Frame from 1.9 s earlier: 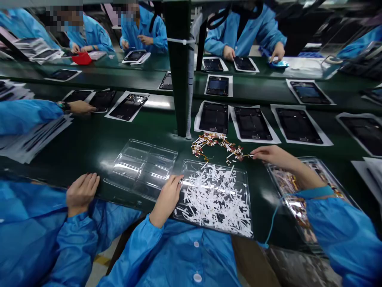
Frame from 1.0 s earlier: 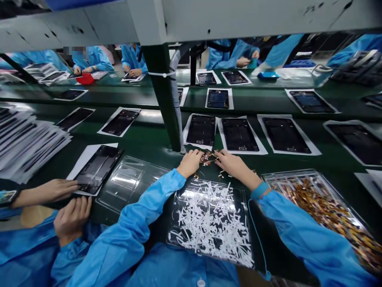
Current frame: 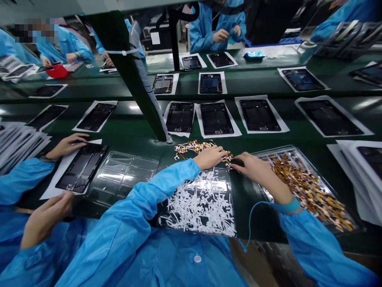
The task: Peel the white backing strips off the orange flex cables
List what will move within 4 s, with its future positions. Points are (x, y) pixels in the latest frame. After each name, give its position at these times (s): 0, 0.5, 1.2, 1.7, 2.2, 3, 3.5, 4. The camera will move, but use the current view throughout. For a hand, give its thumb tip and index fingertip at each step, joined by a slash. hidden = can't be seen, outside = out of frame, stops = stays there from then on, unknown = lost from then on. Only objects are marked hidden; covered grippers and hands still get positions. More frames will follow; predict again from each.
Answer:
orange flex cable: hidden hidden (235, 156) (228, 145) (207, 156) (218, 159) (207, 176) (197, 190)
left hand: (222, 159)/(226, 155) (222, 158)/(228, 155) (238, 162)/(238, 157) (231, 147)/(234, 147) (208, 154)/(209, 155) (202, 144)/(206, 147) (211, 177)/(213, 178) (195, 192)/(198, 190)
right hand: (234, 163)/(236, 161) (231, 164)/(233, 163) (239, 159)/(239, 158) (245, 153)/(230, 160) (206, 160)/(208, 170) (218, 157)/(216, 157) (212, 179)/(210, 181) (200, 196)/(197, 194)

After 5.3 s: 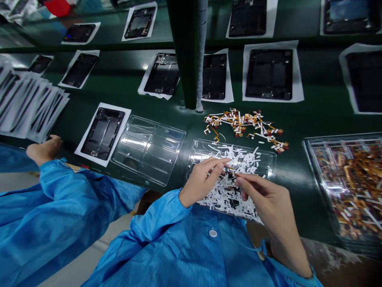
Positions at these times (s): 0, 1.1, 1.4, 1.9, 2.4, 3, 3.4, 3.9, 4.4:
orange flex cable: (232, 171) (235, 176) (233, 177) (238, 180) (222, 169) (243, 178) (241, 178) (238, 177) (241, 167)
left hand: (225, 167)/(232, 165) (223, 170)/(227, 169) (227, 170)/(232, 173) (238, 179)/(237, 179) (219, 167)/(224, 167) (245, 182)/(245, 179) (239, 179)/(243, 179) (238, 179)/(241, 179) (235, 168)/(237, 167)
right hand: (237, 179)/(233, 178) (244, 182)/(240, 181) (238, 186)/(235, 182) (241, 187)/(235, 184) (293, 202)/(282, 192) (257, 187)/(250, 170) (250, 184)/(246, 177) (246, 177)/(246, 180) (242, 182)/(241, 187)

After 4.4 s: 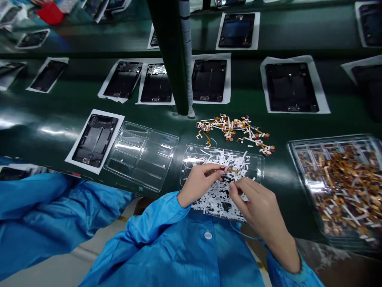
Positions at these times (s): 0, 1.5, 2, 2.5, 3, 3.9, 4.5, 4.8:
orange flex cable: (232, 171) (133, 157) (136, 157) (136, 157) (136, 157) hidden hidden hidden
orange flex cable: hidden (247, 131) (259, 178) (335, 170) (338, 134) (345, 136) outside outside
left hand: (225, 172)/(227, 171) (127, 166)/(127, 160) (233, 180)/(236, 174) (255, 188)/(259, 177) (274, 159)/(274, 137) (290, 146)/(290, 148) (272, 167)/(277, 167) (271, 165)/(272, 168)
right hand: (231, 185)/(231, 190) (243, 138)/(246, 141) (267, 171)/(263, 167) (377, 158)/outside (366, 107)/(365, 106) (367, 121)/(369, 120) outside outside

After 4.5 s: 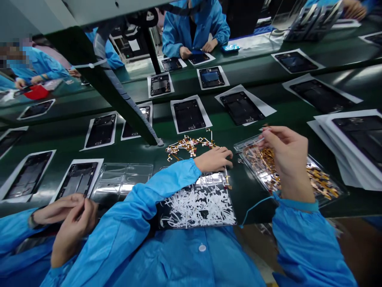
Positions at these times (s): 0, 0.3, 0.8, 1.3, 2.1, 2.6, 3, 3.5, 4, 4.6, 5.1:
orange flex cable: (259, 137) (259, 137) (248, 142) (257, 141) (264, 143) (220, 168) (195, 178) (186, 177) (191, 182) (193, 183) (197, 184)
left hand: (226, 169)/(230, 168) (224, 167)/(227, 170) (218, 146)/(222, 142) (232, 153)/(233, 155) (219, 148)/(225, 139) (218, 168)/(220, 166) (193, 179)/(193, 177) (185, 177)/(187, 176) (187, 183)/(190, 179) (192, 185)/(192, 180) (186, 183)/(188, 181)
right hand: (261, 133)/(263, 131) (259, 134)/(261, 132) (250, 134)/(249, 135) (261, 131)/(257, 129) (264, 137)/(265, 135) (222, 170)/(221, 168) (198, 180)/(198, 180) (189, 182)/(187, 181) (195, 187)/(194, 186) (195, 185)/(193, 185) (205, 187)/(205, 185)

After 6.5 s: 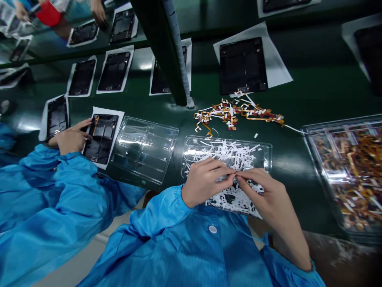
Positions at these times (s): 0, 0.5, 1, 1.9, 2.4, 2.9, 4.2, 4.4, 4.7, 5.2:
orange flex cable: (235, 174) (212, 165) (231, 177) (226, 167) (226, 158) (228, 160) (224, 165) stops
white backing strip: (236, 173) (297, 188) (254, 191) hidden hidden hidden hidden hidden hidden hidden
left hand: (234, 173)/(235, 173) (217, 167)/(225, 161) (235, 181)/(235, 177) (225, 170)/(227, 171) (223, 159)/(227, 157) (226, 166)/(230, 157) (223, 169)/(229, 162) (225, 169)/(228, 163) (222, 169)/(227, 164) (220, 169)/(222, 163)
right hand: (238, 180)/(232, 177) (282, 193)/(277, 174) (232, 184)/(227, 154) (233, 171)/(231, 172) (231, 170)/(231, 175) (233, 166)/(233, 169) (228, 168)/(228, 167) (228, 167)/(227, 167) (226, 169)/(226, 169) (234, 170)/(234, 171)

